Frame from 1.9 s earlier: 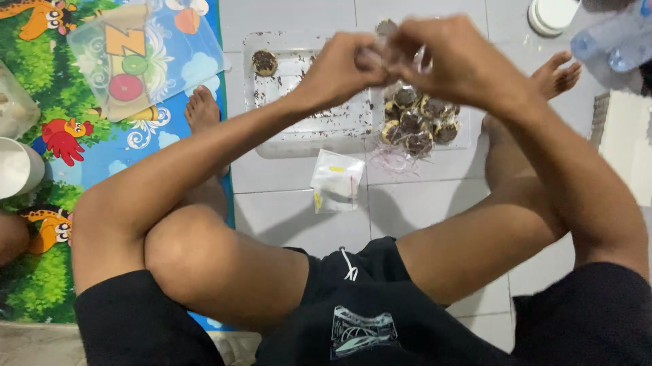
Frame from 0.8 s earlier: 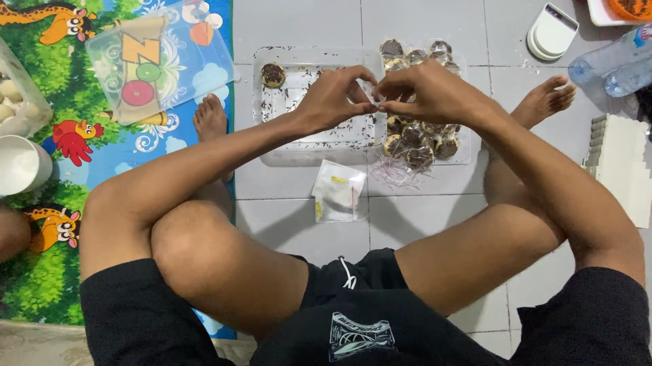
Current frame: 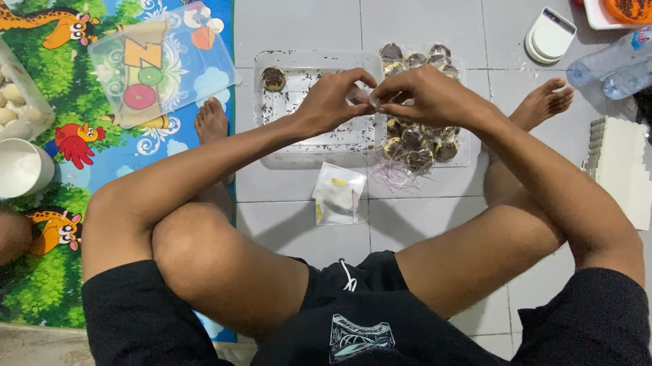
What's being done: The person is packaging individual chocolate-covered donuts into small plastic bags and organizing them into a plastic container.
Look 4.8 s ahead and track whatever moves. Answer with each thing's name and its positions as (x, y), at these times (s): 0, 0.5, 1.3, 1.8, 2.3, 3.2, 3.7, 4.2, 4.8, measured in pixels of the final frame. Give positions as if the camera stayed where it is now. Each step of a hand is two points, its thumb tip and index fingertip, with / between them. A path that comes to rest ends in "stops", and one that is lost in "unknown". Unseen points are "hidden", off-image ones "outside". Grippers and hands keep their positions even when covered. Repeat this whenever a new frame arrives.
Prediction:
small clear plastic bag: (370, 98) (370, 97) (371, 93) (371, 93) (368, 93) (374, 88) (387, 98) (368, 88) (368, 78)
left hand: (377, 114)/(377, 88) (377, 111)/(380, 85) (382, 110)/(382, 83) (377, 108)/(382, 85) (381, 110)/(383, 85) (333, 119)/(350, 69) (283, 154)/(286, 122) (345, 89)/(347, 80) (347, 77)/(348, 73)
right hand: (380, 113)/(370, 103) (381, 106)/(369, 102) (378, 111)/(369, 104) (373, 110)/(363, 102) (366, 109)/(357, 99) (378, 111)/(364, 88) (385, 123)/(370, 96) (377, 95)/(357, 95) (383, 85)/(365, 89)

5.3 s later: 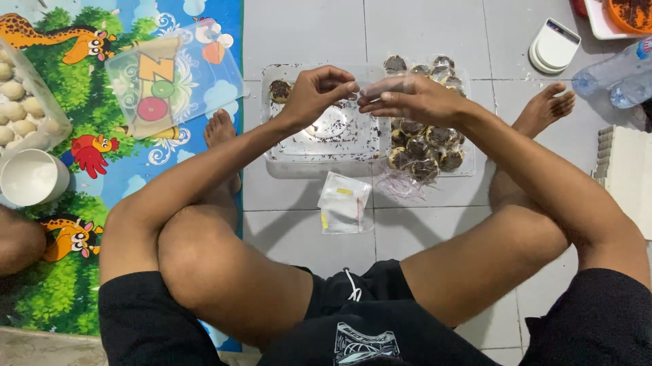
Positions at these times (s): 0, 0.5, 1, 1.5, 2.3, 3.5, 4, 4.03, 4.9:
small clear plastic bag: (377, 89) (369, 85) (368, 95) (367, 89) (365, 73) (368, 81) (366, 81) (369, 79) (370, 87)
left hand: (354, 87)/(354, 83) (359, 97)/(360, 80) (360, 101)/(363, 86) (361, 100)/(366, 90) (340, 66)/(340, 60) (350, 72)/(352, 57) (343, 68)/(356, 62) stops
right hand: (382, 98)/(361, 97) (384, 97)/(357, 86) (386, 102)/(351, 90) (393, 98)/(359, 71) (390, 122)/(355, 76) (371, 124)/(346, 95) (376, 126)/(350, 92) (373, 127)/(349, 100) (366, 125)/(344, 91)

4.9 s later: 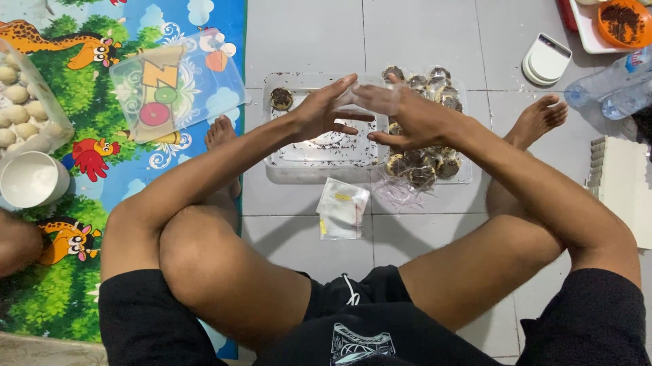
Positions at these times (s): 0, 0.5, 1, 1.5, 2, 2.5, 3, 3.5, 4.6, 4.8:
small clear plastic bag: (373, 98) (372, 102) (375, 91) (378, 86) (382, 81) (380, 86) (395, 68) (432, 44) (345, 118) (343, 118)
left hand: (351, 76)/(359, 76) (354, 72)/(364, 82) (347, 78)/(363, 75) (356, 90)/(360, 65) (356, 91)/(361, 65) (355, 90)/(361, 67) (382, 57)/(372, 18) (333, 52)/(335, 28) (316, 109)/(324, 95) (316, 111)/(324, 94)
right hand: (369, 135)/(348, 101) (358, 138)/(345, 105) (365, 145)/(347, 102) (366, 142)/(346, 88) (360, 132)/(353, 77) (361, 130)/(354, 79) (370, 122)/(368, 73) (398, 94)/(407, 39) (370, 149)/(355, 118) (368, 150)/(355, 124)

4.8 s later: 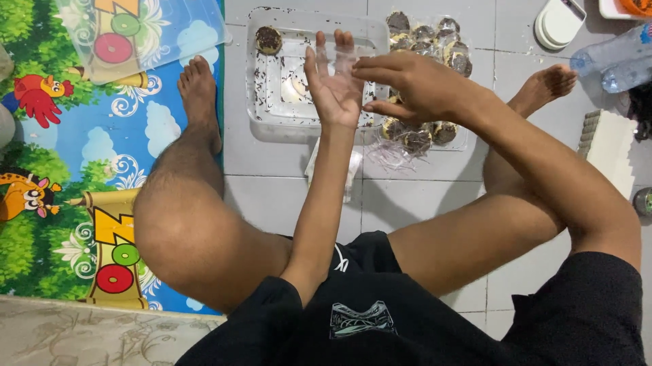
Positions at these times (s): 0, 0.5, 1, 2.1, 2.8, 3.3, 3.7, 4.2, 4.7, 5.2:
small clear plastic bag: (341, 67) (349, 78) (335, 76) (279, 79) (280, 77) (274, 74) (322, 66) (327, 60) (335, 62) (339, 68)
chocolate-covered donut: (268, 40) (268, 40) (268, 40) (268, 40) (266, 37) (305, 8) (331, 33) (382, 82) (378, 82) (369, 80)
left hand: (309, 55)/(319, 35) (323, 59)/(326, 44) (301, 65)/(313, 53) (251, 73)/(260, 65) (250, 70)/(260, 64) (246, 72)/(247, 58) (287, 63)/(289, 36) (289, 56)/(292, 33) (294, 57)/(301, 34) (296, 60)/(294, 33)
right hand: (368, 108)/(355, 75) (358, 132)/(338, 91) (361, 126)/(351, 101) (276, 55)/(288, 28) (260, 52)/(278, 32) (302, 27)/outside unknown

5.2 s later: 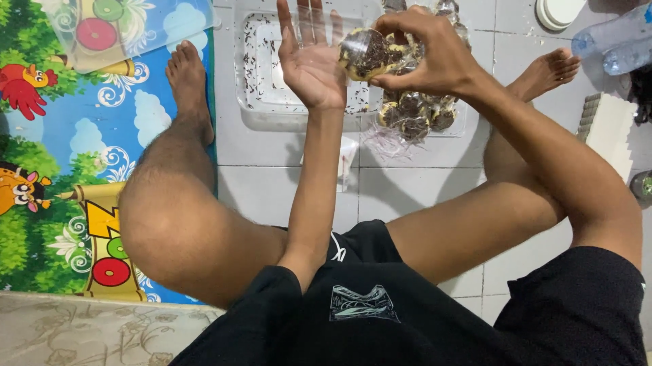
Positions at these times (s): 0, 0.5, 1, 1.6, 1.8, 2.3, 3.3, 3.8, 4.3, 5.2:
small clear plastic bag: (331, 43) (337, 43) (342, 43) (338, 45) (340, 43) (334, 42) (328, 42) (360, 34) (360, 42) (337, 39)
chocolate-covered donut: (364, 54) (358, 52) (340, 54) (334, 49) (337, 44) (325, 42) (317, 45) (357, 41) (357, 57) (334, 51)
left hand: (285, 34)/(281, 3) (293, 36)/(285, 1) (300, 37)/(288, 1) (309, 35)/(313, 2) (325, 32)/outside (322, 34)/outside (326, 38)/(282, 15) (332, 48)/(335, 14) (336, 45)/(353, 28) (307, 46)/(308, 21)
right hand: (376, 78)/(376, 27) (373, 75)/(372, 31) (352, 72)/(369, 45) (350, 64)/(362, 48) (348, 63)/(375, 46) (353, 62)/(368, 43) (356, 39)/(344, 37) (392, 5)/(392, 11) (398, 14)/outside (369, 40)/(360, 33)

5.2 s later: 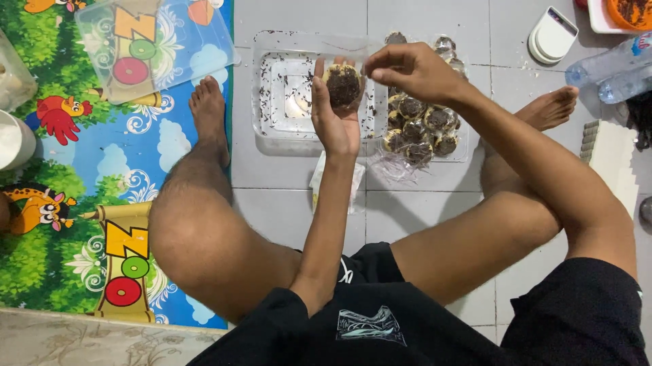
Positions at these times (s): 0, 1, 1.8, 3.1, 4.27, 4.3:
small clear plastic bag: (344, 75) (359, 65) (367, 62) (370, 74) (389, 96) (389, 96)
chocolate-covered donut: (342, 85) (360, 73) (368, 69) (364, 88) (389, 105) (389, 105)
left hand: (318, 82)/(319, 61) (329, 78)/(332, 63) (336, 67)/(340, 59) (351, 77)/(349, 74) (387, 93)/(386, 91) (387, 94)/(386, 91)
right hand: (373, 76)/(365, 70) (378, 47)/(379, 50) (390, 45)/(391, 47) (397, 49)/(388, 29) (397, 93)/(381, 80) (397, 93)/(381, 80)

